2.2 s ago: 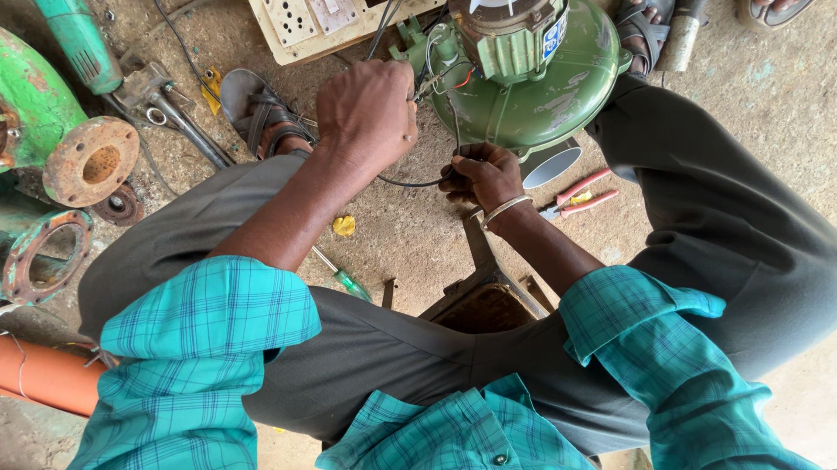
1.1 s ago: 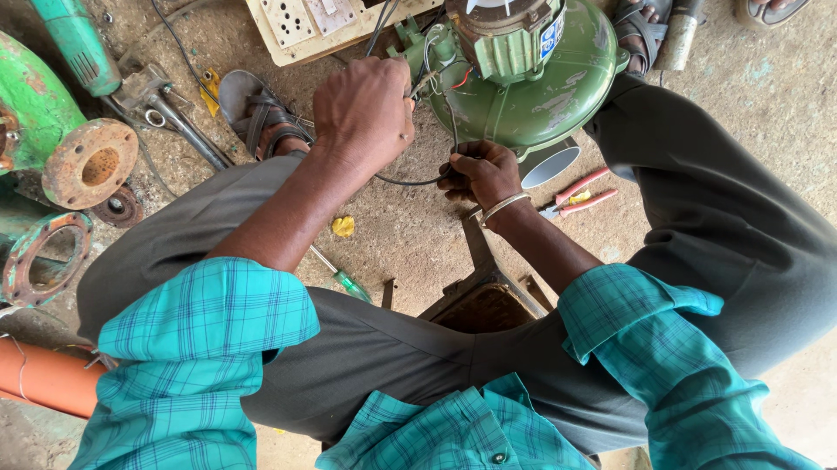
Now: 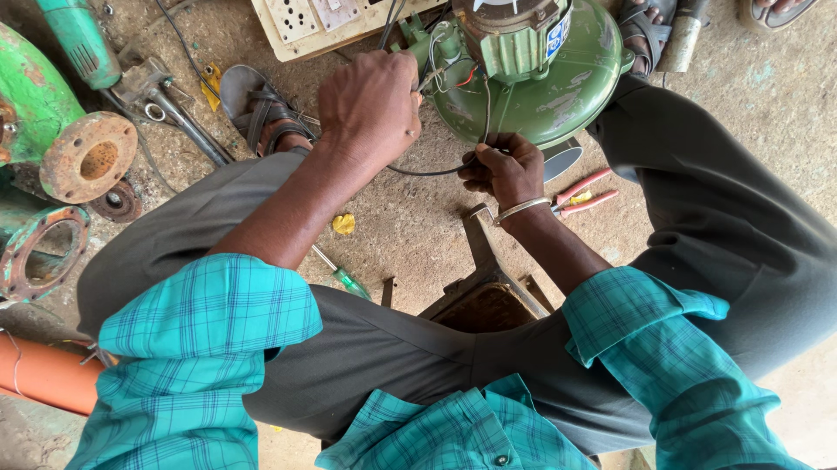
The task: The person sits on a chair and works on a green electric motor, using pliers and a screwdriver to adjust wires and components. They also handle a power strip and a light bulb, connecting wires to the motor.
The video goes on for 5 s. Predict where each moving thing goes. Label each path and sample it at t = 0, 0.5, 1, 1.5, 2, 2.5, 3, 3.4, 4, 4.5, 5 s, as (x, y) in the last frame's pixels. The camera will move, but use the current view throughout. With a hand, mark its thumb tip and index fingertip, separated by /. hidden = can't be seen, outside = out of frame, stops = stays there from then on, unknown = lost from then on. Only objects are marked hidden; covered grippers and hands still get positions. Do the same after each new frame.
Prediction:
left hand: (411, 96)/(397, 87) (415, 97)/(398, 87) (415, 97)/(399, 87) (409, 96)/(396, 86) (412, 97)/(399, 88) (414, 98)/(399, 88) (415, 99)/(401, 87) (415, 96)/(401, 86) (412, 91)/(398, 86) (397, 116)/(394, 113) (407, 116)/(400, 113)
right hand: (483, 142)/(481, 142) (483, 143)/(483, 142) (476, 146)/(475, 145) (460, 150)/(460, 151) (463, 150)/(461, 151) (462, 151)/(460, 150) (462, 151)/(460, 151) (482, 144)/(481, 144) stops

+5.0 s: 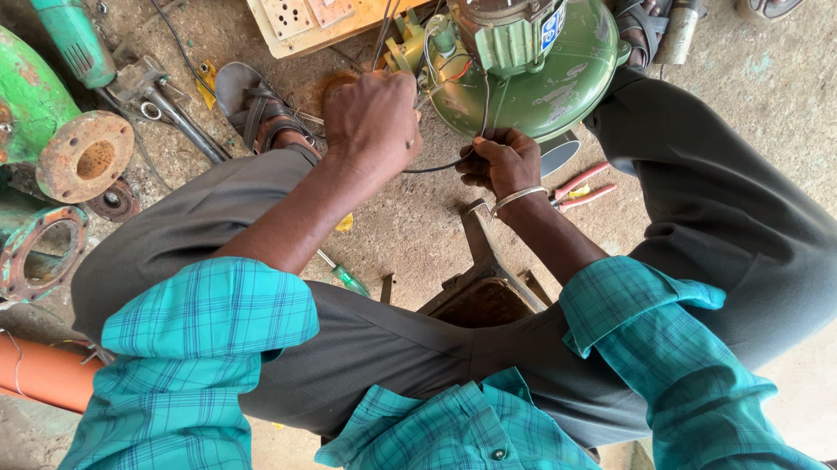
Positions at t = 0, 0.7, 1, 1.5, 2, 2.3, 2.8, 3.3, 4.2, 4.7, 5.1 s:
black test lead cable: (424, 170) (421, 169) (420, 169) (408, 178) (409, 176) stops
left hand: (403, 112)/(395, 108) (393, 104)/(385, 97) (404, 101)/(386, 96) (395, 94)/(383, 87) (402, 94)/(384, 85) (402, 94)/(385, 85) (401, 94)/(386, 82) (392, 91)/(388, 82) (399, 86)/(395, 77) stops
right hand: (480, 138)/(477, 138) (479, 137)/(476, 139) (479, 138)/(477, 139) (460, 146)/(459, 147) stops

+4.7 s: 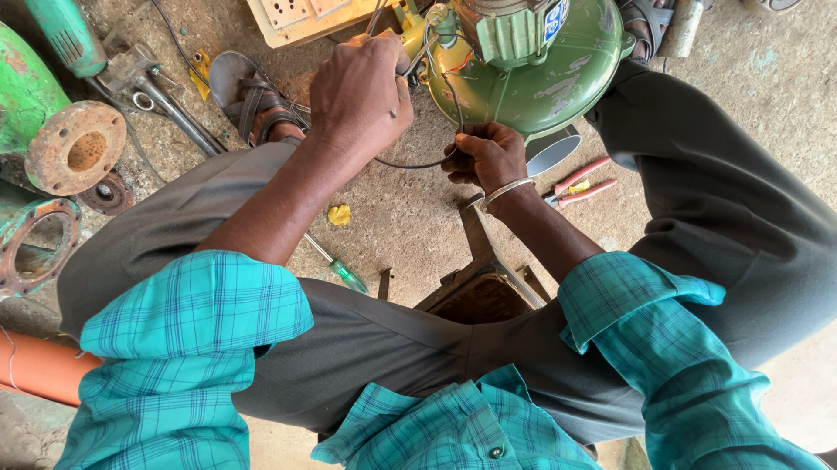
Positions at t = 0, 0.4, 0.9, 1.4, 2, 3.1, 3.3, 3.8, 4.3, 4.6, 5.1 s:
left hand: (400, 81)/(393, 70) (402, 80)/(396, 71) (402, 78)/(397, 70) (405, 79)/(398, 71) (400, 82)/(395, 71) (397, 94)/(391, 82) (398, 93)/(393, 82) (398, 86)/(397, 85) (404, 90)/(400, 78) (401, 96)/(395, 83) (395, 107)/(391, 110)
right hand: (463, 135)/(460, 137) (463, 134)/(461, 135) (461, 137)/(460, 140) (460, 135)/(458, 137) (462, 132)/(459, 135) (463, 133)/(461, 135) (463, 133)/(461, 135) (485, 131)/(481, 130) stops

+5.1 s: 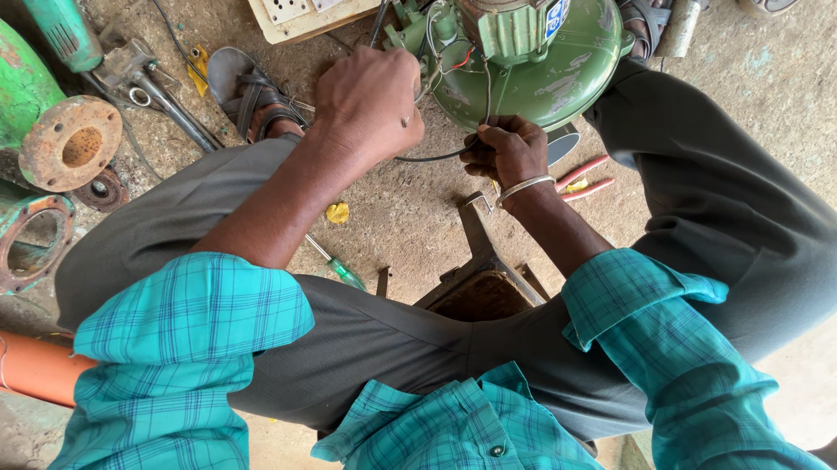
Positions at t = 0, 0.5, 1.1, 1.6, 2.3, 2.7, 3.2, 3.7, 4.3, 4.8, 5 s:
left hand: (395, 104)/(392, 106) (397, 103)/(396, 104) (410, 107)/(407, 98) (408, 109)/(408, 102) (393, 95)/(393, 98) (398, 91)/(390, 83) (394, 97)/(391, 100) (401, 105)/(398, 102) (410, 110)/(402, 99) (394, 92)/(387, 87) (397, 93)/(393, 90)

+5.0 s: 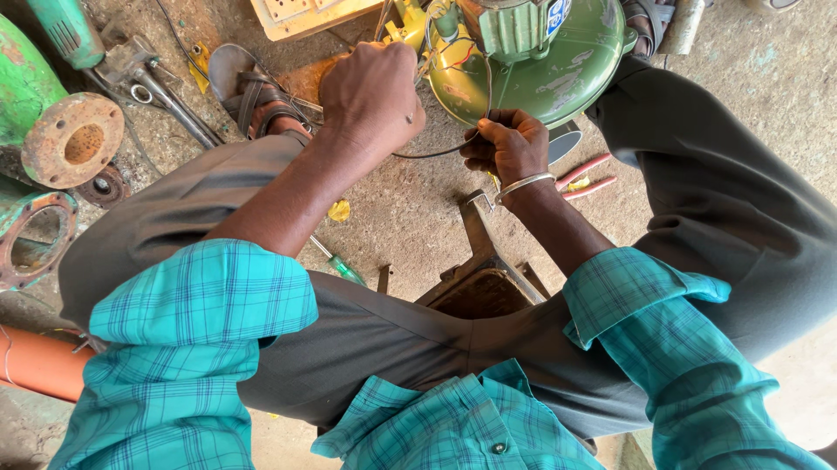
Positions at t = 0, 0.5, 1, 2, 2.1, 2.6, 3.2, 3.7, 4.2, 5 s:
left hand: (398, 90)/(394, 87) (401, 89)/(397, 89) (411, 80)/(403, 67) (413, 109)/(407, 104) (414, 108)/(407, 102) (394, 89)/(387, 86) (402, 85)/(399, 83) (406, 84)/(402, 76) (407, 85)/(401, 79) (401, 81)/(396, 79)
right hand: (485, 120)/(482, 119) (484, 120)/(482, 118) (486, 118)/(481, 117) (485, 119)/(484, 117) (485, 118)/(485, 116) (470, 130)/(467, 130) stops

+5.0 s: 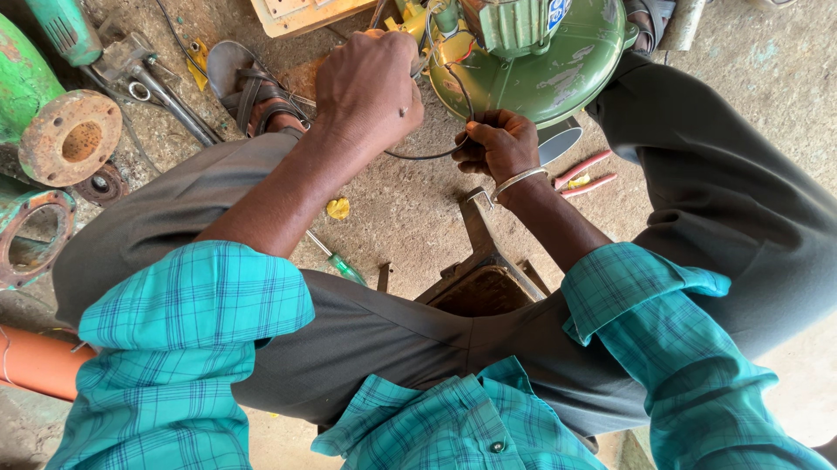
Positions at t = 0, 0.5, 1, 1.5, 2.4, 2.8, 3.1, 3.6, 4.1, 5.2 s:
black test lead cable: (418, 157) (425, 140) (405, 62) (396, 181) (441, 202) stops
left hand: (400, 78)/(395, 75) (368, 54)/(367, 44) (225, 63)/(211, 47) (222, 146)/(211, 109) (410, 164)/(405, 159) (425, 86)/(408, 96) (440, 72)/(423, 87) (437, 70)/(432, 83) (416, 80)/(420, 73) (415, 87)/(408, 85)
right hand: (472, 123)/(470, 123) (512, 105)/(509, 99) (603, 24)/(611, 26) (601, 26)/(588, 21) (602, 46)/(610, 28) (592, 65)/(604, 63) (523, 138)/(542, 138) (503, 151)/(515, 155) (477, 190)/(484, 189) (477, 197)/(483, 194)

